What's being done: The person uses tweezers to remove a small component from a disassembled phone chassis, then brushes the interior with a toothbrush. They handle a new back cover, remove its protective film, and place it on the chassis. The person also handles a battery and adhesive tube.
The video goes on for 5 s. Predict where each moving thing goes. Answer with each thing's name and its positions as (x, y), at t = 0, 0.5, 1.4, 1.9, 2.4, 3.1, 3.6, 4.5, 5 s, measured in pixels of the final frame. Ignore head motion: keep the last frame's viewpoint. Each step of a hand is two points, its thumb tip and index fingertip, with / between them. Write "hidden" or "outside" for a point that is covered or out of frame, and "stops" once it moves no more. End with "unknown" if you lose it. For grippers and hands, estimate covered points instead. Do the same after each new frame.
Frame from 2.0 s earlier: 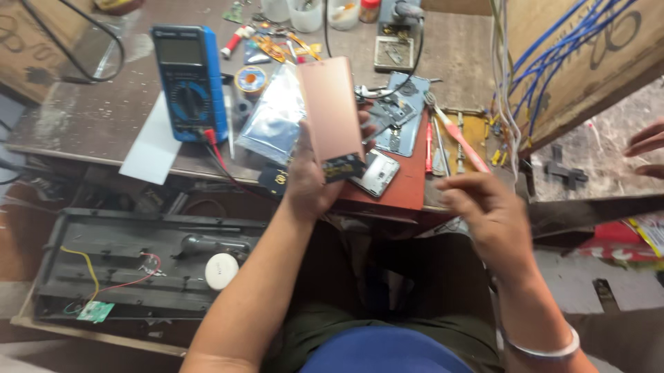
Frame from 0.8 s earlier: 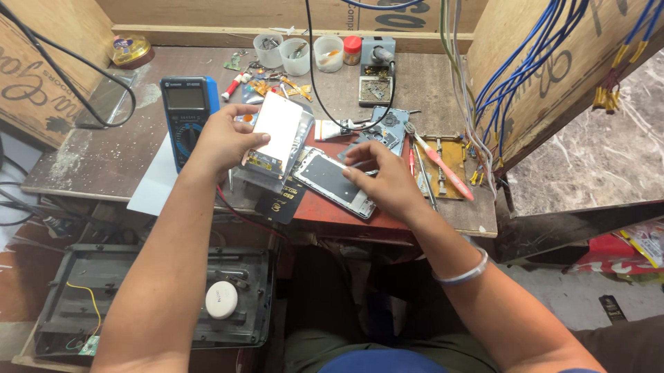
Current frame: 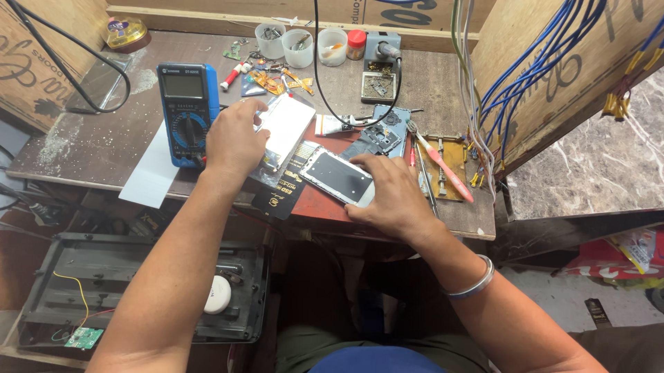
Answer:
silver and black phone chassis: (339, 178) (363, 174) (351, 163) (310, 167) (313, 168) (312, 168) (309, 168) (318, 166) (322, 168)
white adhesive tube: (334, 124) (334, 124) (334, 124) (334, 124) (334, 124) (348, 104) (430, 152) (428, 177) (425, 168)
left hand: (272, 131)/(267, 105) (271, 120)/(264, 105) (329, 176)/(318, 155) (308, 176)/(304, 147) (309, 177)/(304, 148) (308, 178)/(304, 149) (305, 176)/(303, 145) (284, 154)/(320, 135) (286, 155)/(328, 139)
right hand: (351, 207)/(357, 161) (374, 209)/(393, 169) (362, 191)/(363, 172) (358, 168)/(361, 156) (373, 124)/(355, 113) (347, 114)/(351, 92) (448, 152)/(461, 132) (428, 176)/(425, 173) (423, 167)/(425, 164)

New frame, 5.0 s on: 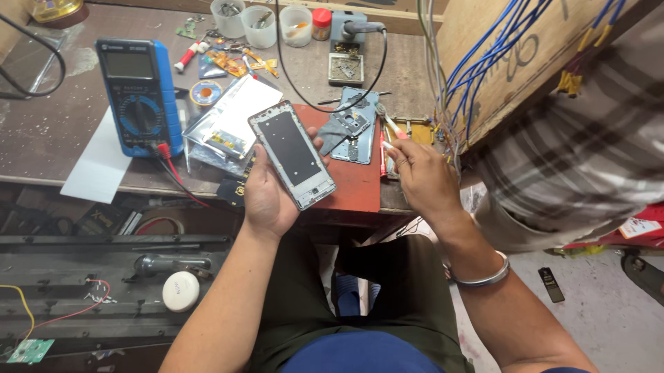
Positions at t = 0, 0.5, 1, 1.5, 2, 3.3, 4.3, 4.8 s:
white adhesive tube: (394, 151) (393, 153) (399, 156) (402, 164) (395, 161) (415, 188) (418, 235) (408, 240)
right hand: (392, 150)/(394, 148) (392, 150)/(393, 151) (390, 156)/(396, 145) (391, 165)/(399, 158) (393, 161)/(396, 160) (422, 163)/(419, 150) (422, 190)/(411, 206) (409, 216)/(402, 190)

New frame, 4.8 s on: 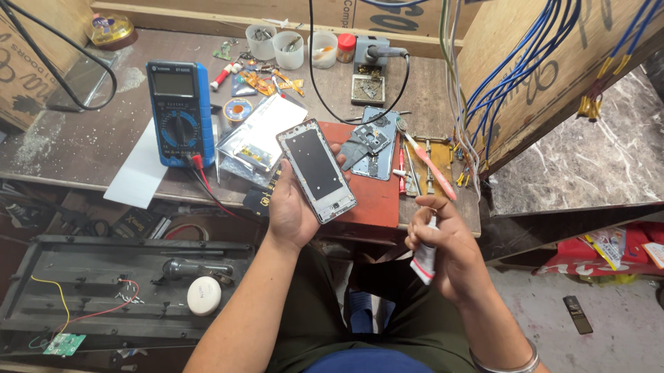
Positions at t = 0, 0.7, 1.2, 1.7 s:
silver and black phone chassis: (316, 171) (319, 172) (322, 173) (328, 183)
white adhesive tube: (425, 256) (438, 230) (405, 224) (406, 223)
right hand: (427, 232)/(420, 207) (452, 231)/(429, 201) (403, 234)/(407, 216) (405, 233)/(407, 215)

